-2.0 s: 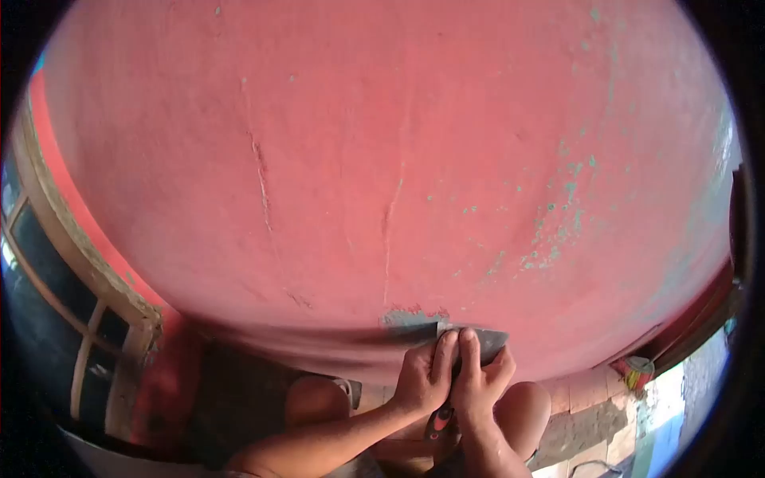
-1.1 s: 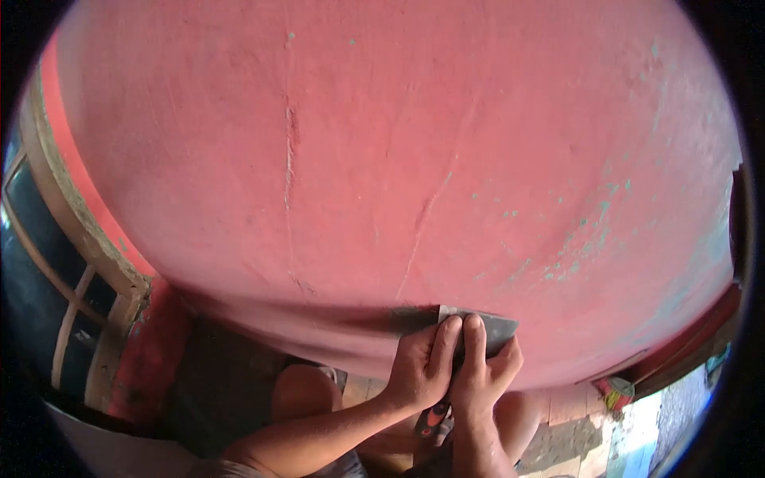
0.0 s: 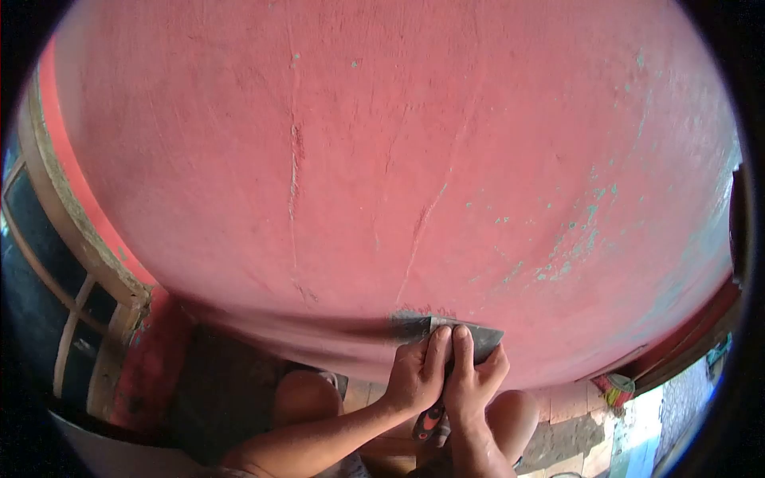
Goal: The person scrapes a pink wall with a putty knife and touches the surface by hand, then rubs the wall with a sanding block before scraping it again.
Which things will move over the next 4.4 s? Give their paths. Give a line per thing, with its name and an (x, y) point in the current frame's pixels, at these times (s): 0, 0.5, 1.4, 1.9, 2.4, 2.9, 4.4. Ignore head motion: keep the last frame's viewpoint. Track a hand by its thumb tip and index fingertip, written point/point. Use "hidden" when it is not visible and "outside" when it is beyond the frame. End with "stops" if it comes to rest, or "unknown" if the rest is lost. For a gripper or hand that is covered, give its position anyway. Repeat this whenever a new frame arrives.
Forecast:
putty knife with red and black handle: (452, 357) (458, 354) (460, 364) (455, 352) (538, 364) (541, 365) (544, 369)
left hand: (444, 335)/(448, 349) (450, 330)/(452, 344) (458, 334)/(454, 353) (447, 325)/(445, 348) (468, 352)/(447, 302) (422, 428)/(443, 397) (438, 376)/(446, 349)
right hand: (464, 332)/(461, 334) (472, 325)/(468, 328) (477, 331)/(473, 335) (479, 322)/(475, 324) (569, 338)/(558, 338) (574, 338)/(562, 338) (578, 339)/(567, 335)

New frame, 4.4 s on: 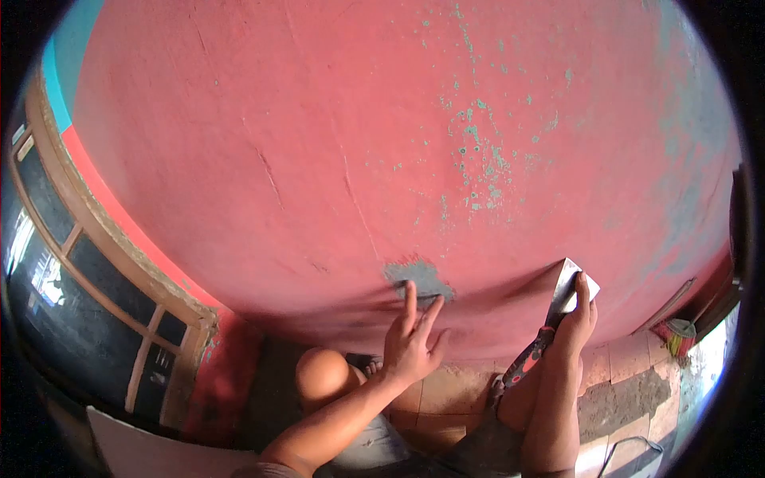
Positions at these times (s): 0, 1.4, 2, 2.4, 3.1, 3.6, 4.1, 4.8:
left hand: (445, 329)/(444, 300) (442, 337)/(435, 304) (440, 364)/(450, 323) unknown
right hand: (584, 275)/(574, 274) (591, 277)/(579, 277) (594, 277)/(582, 277) stops

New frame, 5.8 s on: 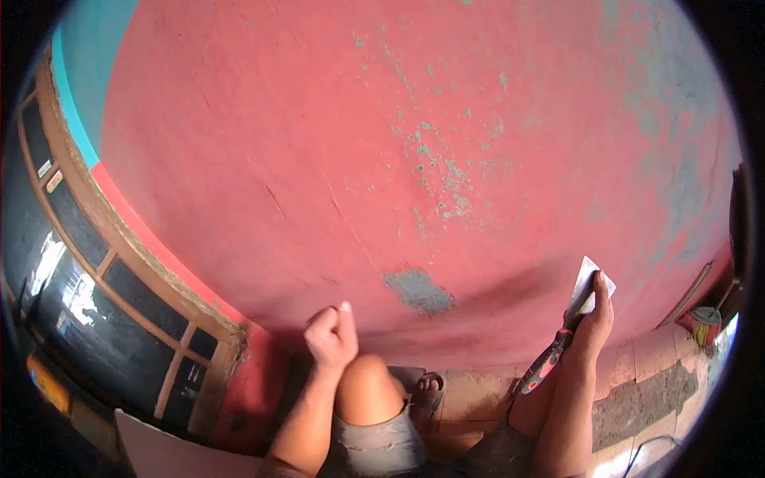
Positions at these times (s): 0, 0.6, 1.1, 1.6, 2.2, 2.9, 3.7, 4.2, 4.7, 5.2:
putty knife with red and black handle: (575, 313) (562, 316) (560, 316) (560, 317) (519, 328) (432, 326) (432, 307) (442, 305) stops
left hand: (345, 304)/(337, 330) (398, 400)/(390, 399) (403, 400)/(396, 392) (406, 399)/(399, 388) (357, 385)/(363, 382) (415, 293)/(427, 305) (417, 281)/(429, 295) (425, 285)/(444, 298) (420, 282)/(438, 299) (423, 293)/(434, 285)
right hand: (604, 274)/(590, 276) (582, 269)/(573, 284) (578, 275)/(572, 287) (582, 281)/(573, 295) (533, 288)/(530, 295) (439, 293)/(442, 297) (440, 279)/(442, 285) (452, 283)/(447, 293) (445, 283)/(443, 294) (441, 278)/(436, 284)

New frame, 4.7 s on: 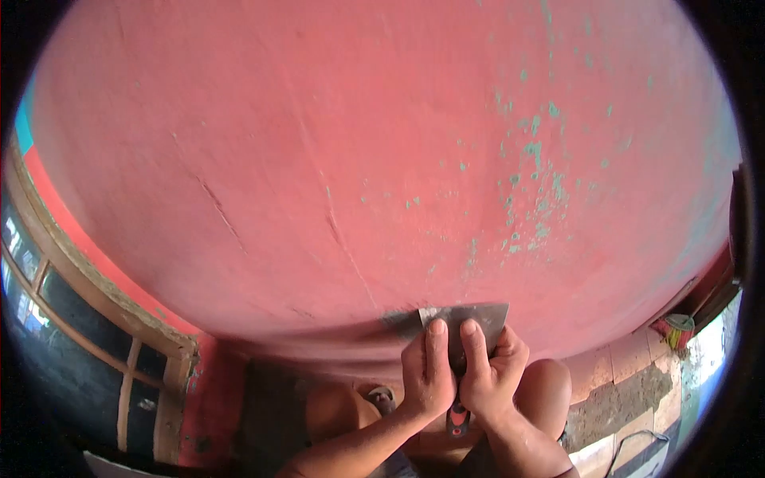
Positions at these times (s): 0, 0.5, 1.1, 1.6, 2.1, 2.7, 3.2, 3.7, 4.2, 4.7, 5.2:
putty knife with red and black handle: (458, 350) (462, 353) (462, 350) (460, 355) (459, 356) (453, 355) (449, 357) (446, 361) (440, 363) (436, 361) (431, 358)
left hand: (436, 325)/(455, 342) (438, 336)/(443, 319) (441, 316)/(456, 336) (443, 322)/(451, 340) (438, 318)/(454, 340) (431, 321)/(449, 342) (430, 321)/(444, 346) (427, 326)/(440, 346) (422, 329)/(440, 344) (417, 327)/(434, 345) (409, 325)/(429, 342)
right hand: (469, 326)/(463, 336) (477, 329)/(464, 331) (474, 315)/(467, 325) (471, 317)/(465, 325) (473, 322)/(466, 327) (466, 324)/(461, 328) (461, 326)/(455, 329) (456, 326)/(451, 330) (449, 328)/(445, 333) (448, 333)/(445, 335) (441, 330)/(436, 338)

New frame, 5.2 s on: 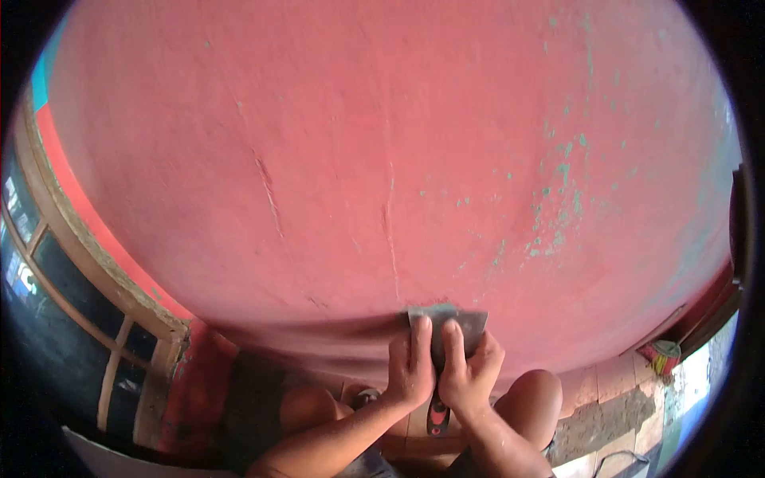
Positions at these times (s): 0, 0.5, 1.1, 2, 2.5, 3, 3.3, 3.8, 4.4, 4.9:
putty knife with red and black handle: (440, 354) (432, 353) (433, 361) (485, 347) (484, 355) (484, 354) (485, 352) (489, 356) (495, 356) (489, 363)
left hand: (421, 321)/(437, 340) (412, 325)/(428, 343) (416, 322)/(429, 341) (473, 313)/(484, 335) (472, 319)/(477, 341) (474, 317)/(479, 341) (473, 315)/(480, 338) (480, 318)/(483, 341) (483, 324)/(488, 341) (483, 329)/(483, 349)
right hand: (453, 326)/(447, 334) (445, 325)/(439, 332) (446, 323)/(439, 329) (501, 324)/(493, 331) (500, 322)/(489, 329) (500, 320)/(490, 328) (501, 320)/(491, 326) (507, 322)/(493, 326) (512, 323)/(501, 331) (506, 330)/(496, 337)

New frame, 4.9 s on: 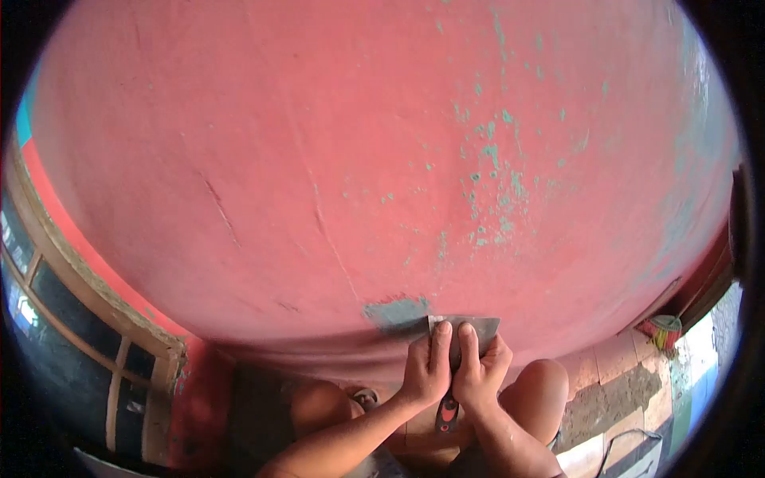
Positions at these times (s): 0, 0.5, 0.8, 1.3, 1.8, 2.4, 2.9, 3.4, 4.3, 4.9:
left hand: (445, 324)/(450, 344) (443, 324)/(450, 343) (445, 329)/(450, 347) (449, 327)/(459, 347) (447, 332)/(466, 338) (446, 329)/(459, 338) (449, 329)/(463, 341) (449, 328)/(460, 341) (451, 327)/(458, 337) (454, 331)/(464, 341)

